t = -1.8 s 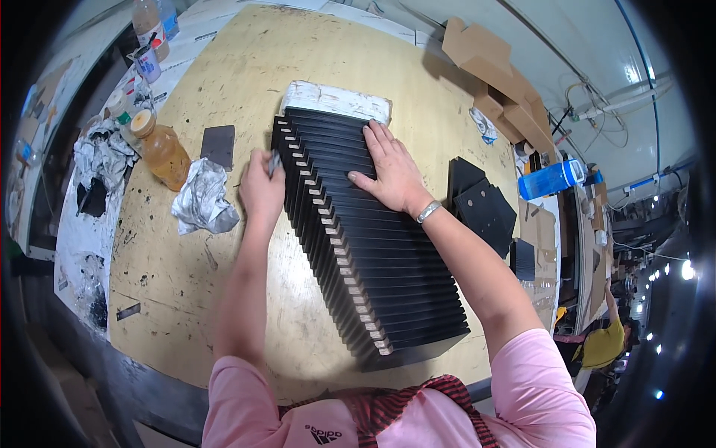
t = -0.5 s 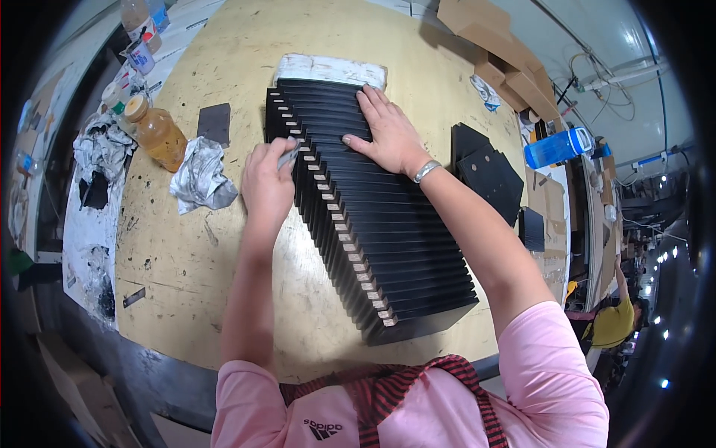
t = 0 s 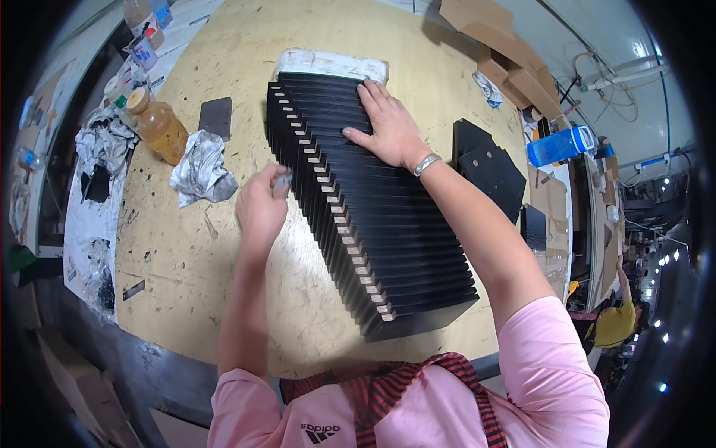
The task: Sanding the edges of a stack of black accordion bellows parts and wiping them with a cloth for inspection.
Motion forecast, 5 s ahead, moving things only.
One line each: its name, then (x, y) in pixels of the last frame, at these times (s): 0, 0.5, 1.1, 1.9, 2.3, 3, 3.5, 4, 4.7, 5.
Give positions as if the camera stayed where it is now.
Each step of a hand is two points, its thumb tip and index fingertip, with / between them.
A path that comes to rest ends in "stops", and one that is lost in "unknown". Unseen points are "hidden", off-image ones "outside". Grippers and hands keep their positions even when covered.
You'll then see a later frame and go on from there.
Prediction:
small grey sandpaper piece: (282, 183) (284, 158) (290, 188) (299, 204) (298, 236) (318, 232) (308, 249) (328, 259) (338, 298) (338, 308)
left hand: (282, 188)/(281, 172) (288, 172)/(284, 158) (284, 200)/(289, 185) (293, 209)/(301, 194) (294, 240)/(298, 227) (312, 238)/(320, 222) (309, 253)/(314, 238) (321, 266)/(327, 249) (333, 295)/(340, 284) (335, 311)/(342, 301)

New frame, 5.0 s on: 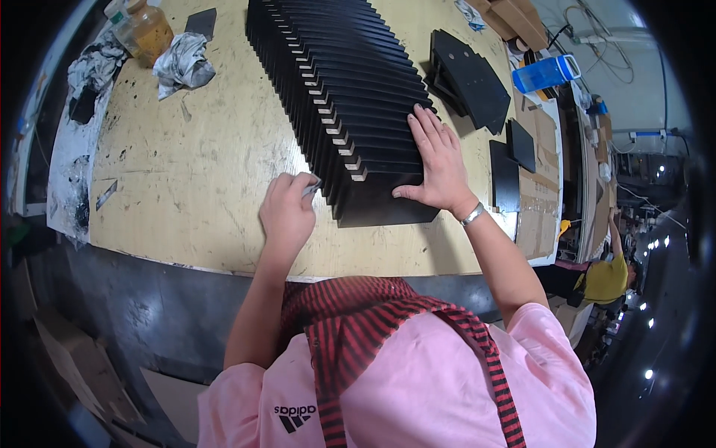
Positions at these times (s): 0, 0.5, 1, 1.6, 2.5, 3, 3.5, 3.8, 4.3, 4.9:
small grey sandpaper piece: (310, 188) (316, 171) (329, 164) (322, 186) (148, 156) hidden hidden hidden hidden hidden
crumpled white cloth: (182, 65) (182, 65) (182, 65) (182, 65) (182, 65) (182, 65) (230, 118) (258, 117) (271, 134) (291, 158)
left hand: (306, 194)/(314, 180) (322, 182)/(316, 167) (332, 171)/(321, 160) (325, 196)/(318, 184) (148, 164)/(147, 154) (179, 79)/(170, 57) (232, 94)/(233, 60) (245, 130)/(249, 105) (315, 145)/(306, 111) (284, 190)/(285, 163)

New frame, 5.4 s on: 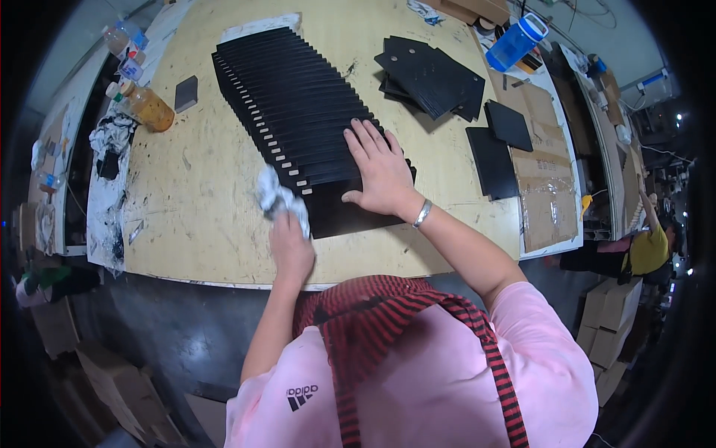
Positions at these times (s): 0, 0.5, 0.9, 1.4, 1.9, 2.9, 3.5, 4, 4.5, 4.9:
crumpled white cloth: (280, 198) hidden hidden hidden (283, 210) (283, 211) (301, 232) (280, 193) (260, 158) (246, 136)
left hand: (296, 230)/(288, 204) (275, 217)/(259, 194) (321, 174)/(308, 147) (320, 170)/(300, 145) (280, 221)/(272, 201) (300, 228)/(294, 202) (325, 253)/(313, 231) (291, 211)/(287, 184) (284, 178)/(275, 154) (275, 153)/(263, 133)
right hand: (345, 193)/(349, 129) (320, 199)/(329, 132) (321, 184)/(331, 123) (321, 187)/(332, 124) (350, 199)/(342, 134) (358, 200)/(350, 130) unknown

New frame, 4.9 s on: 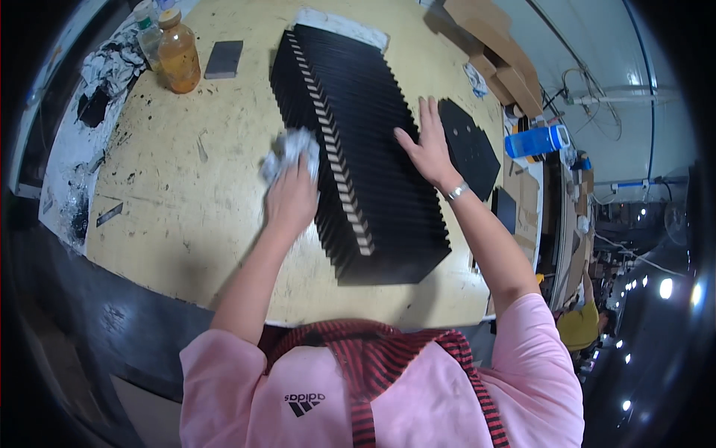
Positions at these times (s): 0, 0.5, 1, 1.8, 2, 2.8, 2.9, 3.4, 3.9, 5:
crumpled white cloth: (291, 153) (285, 133) (268, 60) (268, 77) (280, 70) (284, 96) (284, 113) (276, 121) (266, 49) (163, 189)
left hand: (310, 180)/(303, 152) (292, 149)/(293, 134) (271, 84)/(274, 56) (260, 105)/(277, 80) (271, 103)/(290, 74) (287, 130)/(296, 90) (293, 150)/(302, 115) (272, 150)/(284, 121) (272, 71)/(273, 39) (209, 200)/(194, 171)
right hand: (394, 131)/(422, 99) (377, 126)/(397, 89) (355, 95)/(375, 54) (338, 79)/(358, 44) (340, 81)/(360, 46) (373, 73)/(404, 58) (381, 81)/(393, 82) (382, 92)/(378, 92) (375, 91)/(371, 90) (441, 195)/(436, 162)

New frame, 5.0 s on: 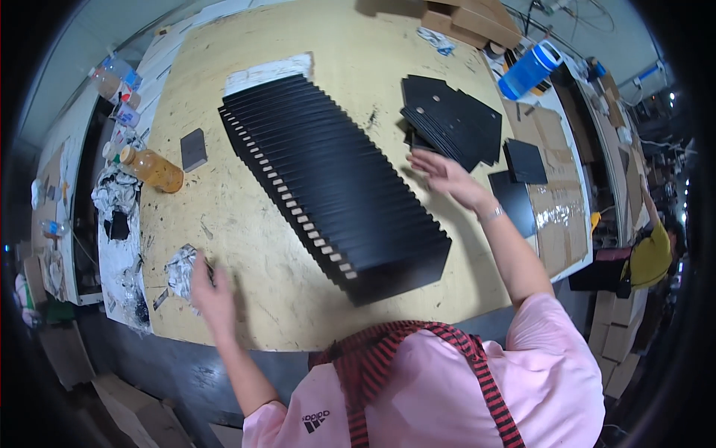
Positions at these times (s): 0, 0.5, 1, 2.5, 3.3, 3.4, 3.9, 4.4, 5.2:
long stack of black panels: (330, 188) (323, 191) (319, 192) (316, 192) (304, 194) (302, 194) (319, 189) (307, 191) (297, 200)
left hand: (220, 269)/(202, 251) (329, 282)/(301, 248) (230, 157)/(222, 155) (283, 274)/(273, 250) (238, 132)/(256, 132) (241, 132)/(257, 135) (267, 254)/(261, 235) (263, 244)/(255, 229) (238, 155)/(261, 159)
right hand: (425, 186)/(414, 151) (371, 264)/(390, 209) (400, 140)/(378, 141) (382, 202)/(373, 187) (333, 116)/(349, 114) (319, 119)/(343, 113) (395, 208)/(369, 209) (376, 193)/(357, 192) (324, 170)/(341, 153)

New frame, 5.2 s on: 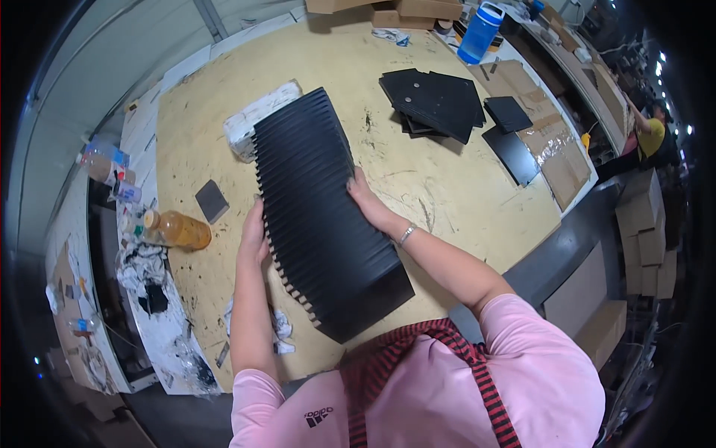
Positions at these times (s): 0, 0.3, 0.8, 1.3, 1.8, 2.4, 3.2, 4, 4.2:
long stack of black panels: (322, 218) (316, 217) (305, 222) (307, 219) (302, 220) (308, 224) (300, 234) (300, 237) (304, 240)
left hand: (256, 194)/(276, 192) (255, 175)/(269, 176) (244, 158)/(256, 163) (221, 172)/(237, 174) (229, 214)/(244, 216) (215, 248)/(235, 239) (237, 227)/(248, 230) (249, 310)/(262, 298) (246, 316)/(254, 299)
right hand: (343, 178)/(349, 162) (329, 156)/(349, 144) unknown

